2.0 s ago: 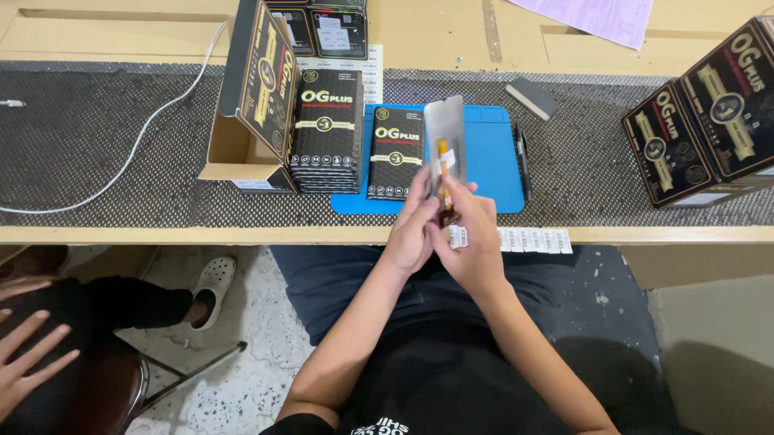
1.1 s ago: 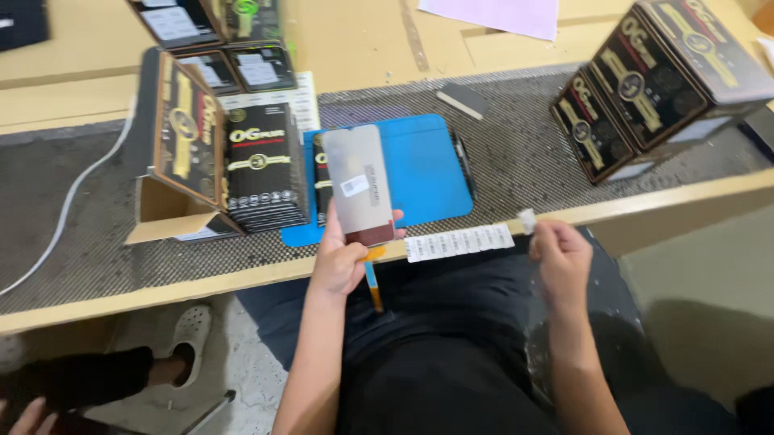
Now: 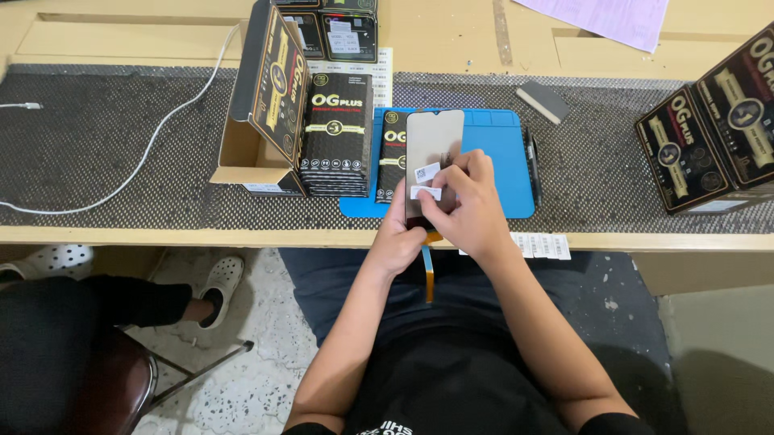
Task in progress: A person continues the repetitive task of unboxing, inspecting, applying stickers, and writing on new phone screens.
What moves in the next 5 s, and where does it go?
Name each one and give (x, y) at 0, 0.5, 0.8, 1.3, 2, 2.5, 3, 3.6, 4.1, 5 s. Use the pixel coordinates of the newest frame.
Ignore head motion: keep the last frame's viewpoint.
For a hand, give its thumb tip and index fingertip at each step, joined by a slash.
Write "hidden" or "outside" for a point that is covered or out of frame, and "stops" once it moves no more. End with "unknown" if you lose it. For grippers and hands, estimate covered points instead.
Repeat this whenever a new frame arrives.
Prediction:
black pen: (535, 167) (535, 167) (535, 167) (543, 171) (541, 217) (497, 219) (494, 221) (485, 221) (487, 221) (536, 226)
left hand: (421, 238)/(419, 169) (420, 243)/(415, 169) (431, 229)/(421, 170) (422, 221)/(418, 170) stops
right hand: (421, 189)/(442, 190) (444, 193)/(483, 172) (535, 191)/(554, 176) (536, 194)/(571, 123) (533, 226)/(542, 209) (563, 190)/(479, 196) (435, 215)/(443, 211) (435, 207)/(443, 209) (435, 207)/(445, 211) (533, 204)/(545, 164)

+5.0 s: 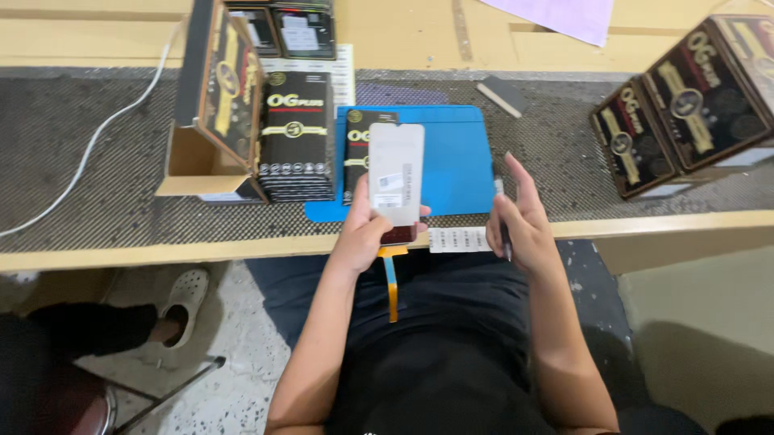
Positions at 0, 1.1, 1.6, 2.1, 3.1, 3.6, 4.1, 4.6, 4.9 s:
phone screen with orange flex cable: (395, 182) (429, 142) (503, 170) (529, 170) (496, 170) hidden hidden hidden hidden
black pen: (503, 220) (518, 151) (518, 151) (518, 151) (518, 151) (526, 156) (532, 159) (548, 155) (548, 153)
black OG Plus screen sleeve: (358, 156) (358, 156) (358, 156) (403, 168) (471, 195) (487, 165) (504, 145) (530, 153) (525, 156)
left hand: (392, 226)/(388, 167) (434, 216)/(424, 137) (461, 235)/(474, 154) (417, 198)/(410, 132) (446, 249)/(464, 170) (453, 191)/(457, 130) (485, 171)/(470, 124) (516, 187)/(497, 140) (508, 187)/(492, 152)
right hand: (500, 198)/(508, 158) (471, 235)/(460, 235) (469, 206)/(479, 166) (506, 198)/(514, 170) (469, 217)/(485, 166) (479, 201)/(504, 134) (525, 180)/(533, 167) (545, 182)/(556, 171) (545, 180)/(555, 167)

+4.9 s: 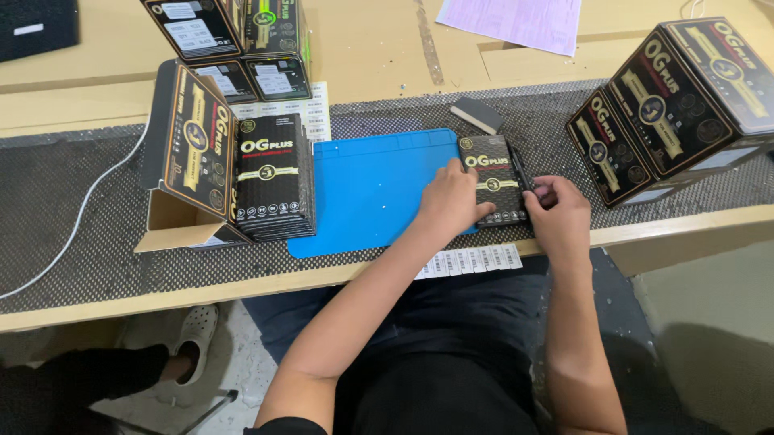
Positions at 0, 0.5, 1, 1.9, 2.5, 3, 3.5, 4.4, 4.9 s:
black pen: (521, 172) (519, 179) (516, 188) stops
black OG Plus screen sleeve: (492, 180) (473, 185) (386, 280) stops
black OG Plus screen sleeve: (267, 168) (267, 168) (267, 168) (276, 170) (405, 172) (405, 181) (419, 225) (368, 189) (331, 191)
phone screen with orange flex cable: hidden hidden hidden hidden hidden hidden hidden (500, 163) (471, 174)
left hand: (489, 207)/(470, 173) (477, 239)/(471, 210) (339, 273)/(343, 261) (349, 279)/(346, 258) (371, 266)/(323, 200) (397, 241)/(357, 172) (386, 253)/(388, 199) (372, 240)/(385, 212) (368, 224)/(357, 206)
right hand: (526, 196)/(535, 183) (511, 177)/(508, 166) (288, 198)/(295, 161) (261, 199)/(278, 183) (389, 222)/(398, 182) (463, 178)/(459, 168) (457, 230)/(440, 229) (544, 177)/(533, 184) (521, 177)/(506, 177)

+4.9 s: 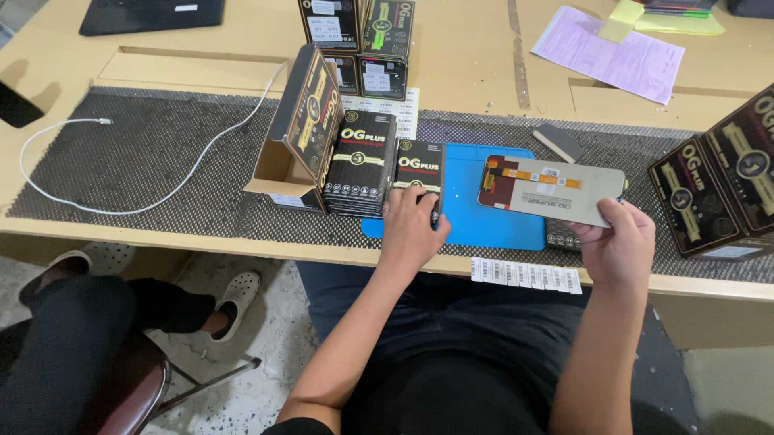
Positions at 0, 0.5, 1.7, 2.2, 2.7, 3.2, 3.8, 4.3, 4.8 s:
black OG Plus screen sleeve: (417, 179) (417, 177) (433, 166) stops
phone screen with orange flex cable: (551, 190) (546, 195) (509, 182) (495, 127) (505, 130) (504, 129) (490, 133) (469, 120) (464, 122)
left hand: (442, 217)/(433, 199) (440, 212)/(438, 190) (468, 220)/(478, 192) (477, 214)/(479, 147) (495, 236)/(488, 148) (501, 195)/(520, 144) (488, 208)/(498, 145) (460, 178)/(467, 126) (456, 169)/(468, 126)
right hand: (603, 201)/(586, 198) (600, 205)/(582, 201) (528, 168)/(543, 140) (499, 206)/(536, 158) (496, 230)/(490, 258) (526, 224)/(517, 254) (476, 243)/(479, 221) (457, 244)/(458, 259) (470, 297)/(470, 295)

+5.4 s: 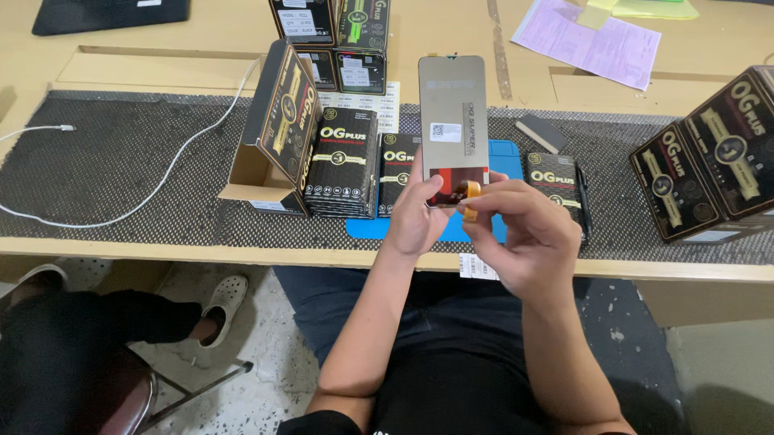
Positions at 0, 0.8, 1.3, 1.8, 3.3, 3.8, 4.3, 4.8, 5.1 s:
phone screen with orange flex cable: (455, 130) (473, 139) (470, 139) (450, 133) (472, 182) (491, 187) (472, 188) (469, 185) (470, 168)
left hand: (446, 182)/(448, 138) (473, 243)/(459, 157) (468, 235)/(455, 155) (454, 196)/(442, 141) (449, 247)/(470, 192) (444, 208)/(459, 182) (443, 206)/(462, 179) (444, 208)/(455, 181) (446, 207)/(456, 182)
right hand: (458, 220)/(468, 204) (465, 235)/(477, 226) (465, 226)/(474, 226) (467, 206)/(477, 156) (472, 210)/(511, 120) (500, 238)/(490, 224) (477, 239)/(483, 195) (489, 212)/(486, 135) (480, 182)/(489, 135)

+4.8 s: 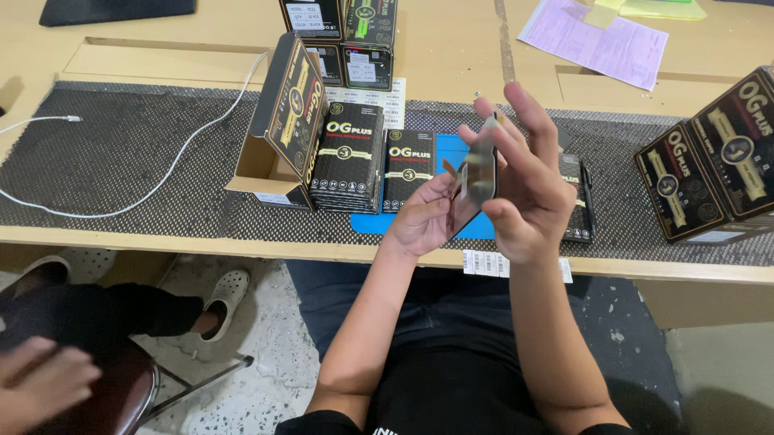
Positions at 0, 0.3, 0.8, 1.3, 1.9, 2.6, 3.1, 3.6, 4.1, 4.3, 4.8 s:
phone screen with orange flex cable: (474, 181) (476, 164) (475, 119) (479, 139) (459, 162) (456, 189) (462, 211) (475, 188) (480, 179) (477, 166) (475, 183)
left hand: (448, 205)/(460, 178) (450, 204)/(461, 179) (450, 172)/(439, 151) (484, 231)/(484, 161) (481, 237)/(492, 229) (478, 212)/(478, 204) (489, 160)/(493, 144) (477, 208)/(482, 194) (425, 216)/(446, 214) (412, 204)/(423, 199) (435, 238)/(434, 228)
right hand: (495, 207)/(494, 131) (487, 178)/(497, 130) (480, 148)/(521, 102) (483, 156)/(485, 126) (467, 175)/(442, 151) (471, 197)/(440, 148) (460, 227)/(453, 179) (472, 205)/(468, 145) (471, 183)/(474, 154) (551, 164)/(491, 139) (544, 155)/(550, 141)

